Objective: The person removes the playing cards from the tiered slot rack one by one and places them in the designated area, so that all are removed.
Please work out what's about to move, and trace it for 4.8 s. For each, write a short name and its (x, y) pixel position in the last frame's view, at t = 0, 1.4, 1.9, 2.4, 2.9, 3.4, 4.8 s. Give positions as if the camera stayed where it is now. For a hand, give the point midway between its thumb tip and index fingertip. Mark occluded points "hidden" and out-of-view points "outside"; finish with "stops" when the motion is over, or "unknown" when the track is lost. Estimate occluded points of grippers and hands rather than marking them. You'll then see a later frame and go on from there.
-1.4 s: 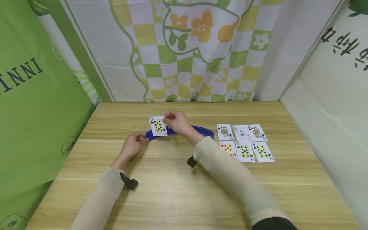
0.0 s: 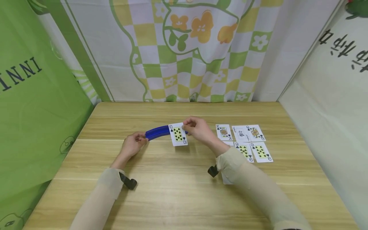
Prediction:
ten of spades playing card: (178, 134) (203, 139) (212, 142) (223, 146) (232, 151) (239, 155) (250, 173)
right hand: (185, 127) (210, 130) (221, 133) (231, 136) (241, 141) (246, 145) (256, 162)

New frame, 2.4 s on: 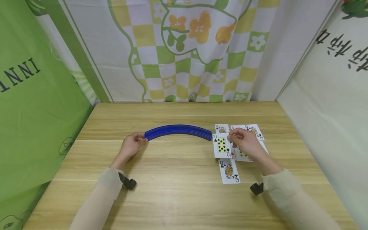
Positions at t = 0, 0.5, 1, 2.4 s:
ten of spades playing card: (222, 146) (231, 150) (238, 155) (249, 172)
right hand: (230, 136) (239, 140) (245, 145) (255, 161)

